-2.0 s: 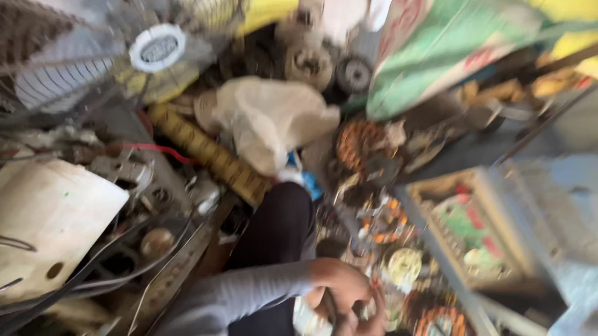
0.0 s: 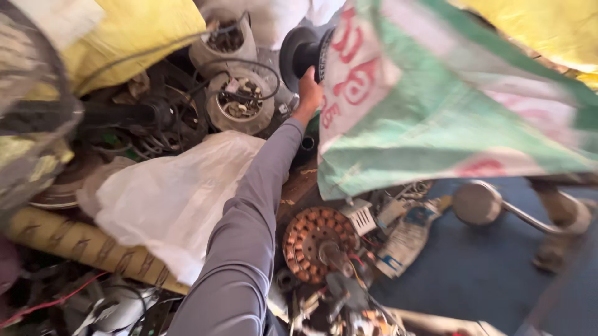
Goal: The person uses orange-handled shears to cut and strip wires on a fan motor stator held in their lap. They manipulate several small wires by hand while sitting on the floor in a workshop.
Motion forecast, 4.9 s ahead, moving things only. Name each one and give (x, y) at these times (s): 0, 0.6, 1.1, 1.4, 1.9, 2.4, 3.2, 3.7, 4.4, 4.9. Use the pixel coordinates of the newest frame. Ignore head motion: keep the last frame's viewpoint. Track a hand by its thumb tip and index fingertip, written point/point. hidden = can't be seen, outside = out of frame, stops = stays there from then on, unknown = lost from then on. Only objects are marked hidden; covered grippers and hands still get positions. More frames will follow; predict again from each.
dark ribbed plastic spool: (306, 56) (303, 173) (337, 283) outside outside outside outside outside outside outside
left hand: (325, 65)/(318, 60) (299, 181)/(298, 171) (315, 275)/(310, 262) outside outside outside outside outside outside outside
right hand: (464, 335)/(477, 322) outside outside outside outside outside outside outside outside outside

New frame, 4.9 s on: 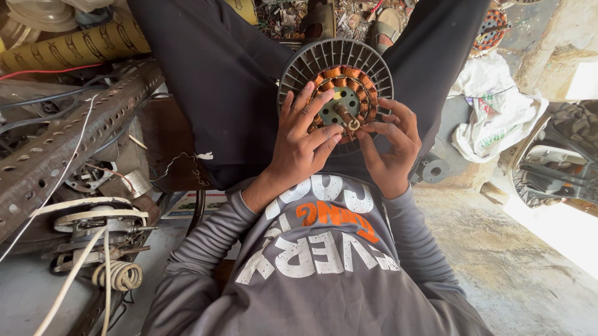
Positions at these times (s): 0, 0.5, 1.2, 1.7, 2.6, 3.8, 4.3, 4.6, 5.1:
copper-wound fan stator with shaft: (341, 103) (346, 94) (349, 89) (349, 88) (349, 91) (370, 88) (399, 106) (400, 111) (389, 110)
left hand: (341, 138)/(339, 130) (351, 133)/(352, 125) (353, 127)/(349, 125) (353, 127)/(347, 126) (350, 130)/(346, 122) (351, 121)/(344, 118) (348, 127)/(346, 120) stops
right hand: (358, 131)/(365, 125) (352, 133)/(359, 124) (353, 131)/(358, 125) (355, 132)/(360, 124) (354, 118)/(360, 112) (364, 129)/(368, 123) (364, 119)/(372, 114) (364, 121)/(372, 118) (362, 126)/(368, 119)

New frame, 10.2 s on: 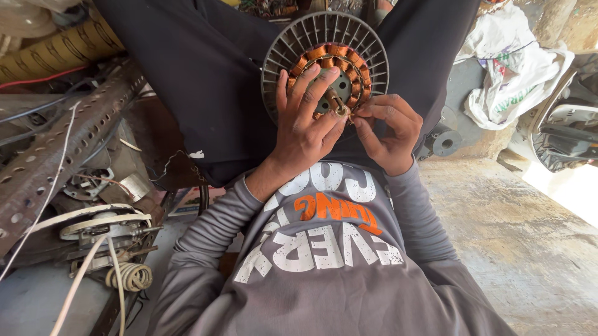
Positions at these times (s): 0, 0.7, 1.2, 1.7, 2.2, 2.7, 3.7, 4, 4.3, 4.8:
orange-handled scissors: hidden hidden hidden outside (414, 83) (383, 136) (373, 140) (373, 142) (374, 143) (368, 146)
left hand: (345, 116)/(342, 112) (345, 113)/(344, 112) (344, 116)/(337, 116) (345, 123)/(340, 115) (348, 120)/(333, 115) (340, 118)/(335, 114) (348, 117)/(347, 112) (348, 111)/(352, 104) (350, 111)/(351, 111) (346, 111)/(351, 115)

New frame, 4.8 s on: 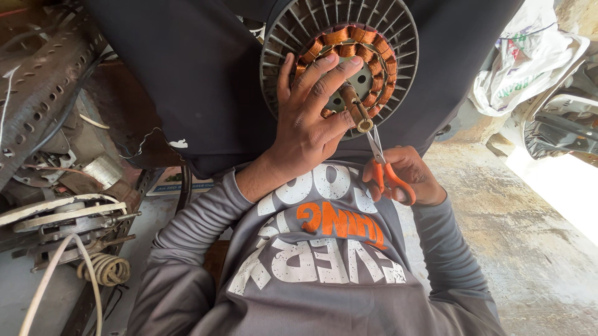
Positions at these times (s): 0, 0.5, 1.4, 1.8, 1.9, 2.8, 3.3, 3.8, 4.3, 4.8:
orange-handled scissors: (381, 164) (381, 162) (379, 162) (381, 168) (382, 169) (389, 116) hidden hidden hidden hidden
left hand: (357, 116)/(363, 120) (357, 114)/(368, 117) (356, 116)/(361, 124) (357, 116)/(358, 124) (357, 118)/(359, 123) (356, 119)/(353, 113) (358, 120)/(358, 114) (359, 119)/(355, 114) (356, 118)/(351, 113) (360, 124)/(357, 117)
right hand: (399, 194)/(375, 166) (399, 192)/(372, 167) (389, 193)/(372, 178) (396, 198)/(374, 179) (399, 201)/(375, 177) (383, 125)/(391, 123) (365, 118)/(371, 116) (359, 120)/(371, 116) (352, 117)/(371, 115) (368, 120)/(376, 116)

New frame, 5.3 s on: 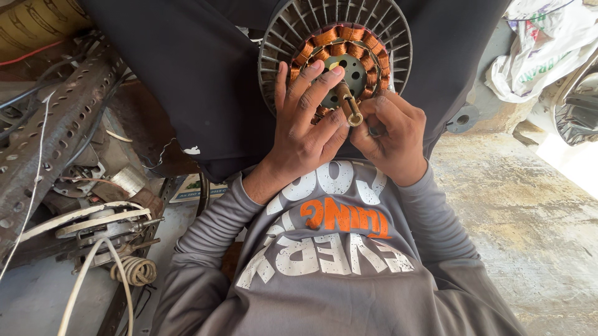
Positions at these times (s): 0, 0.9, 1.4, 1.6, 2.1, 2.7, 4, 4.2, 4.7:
orange-handled scissors: hidden (392, 104) (378, 145) (376, 142) (376, 143) (373, 143) (370, 155) stops
left hand: (350, 118)/(347, 116) (352, 115)/(332, 117) (338, 116)/(331, 110) (347, 116)/(330, 109) (344, 114)/(329, 104) (342, 113)/(331, 104) (349, 118)/(342, 111) stops
right hand: (360, 119)/(363, 114) (386, 128)/(400, 100) (375, 172)/(375, 140) (374, 173)/(371, 142) (372, 172)/(372, 140) (370, 172)/(370, 140) (389, 184)/(362, 170) (390, 182)/(363, 169) (397, 177)/(367, 171)

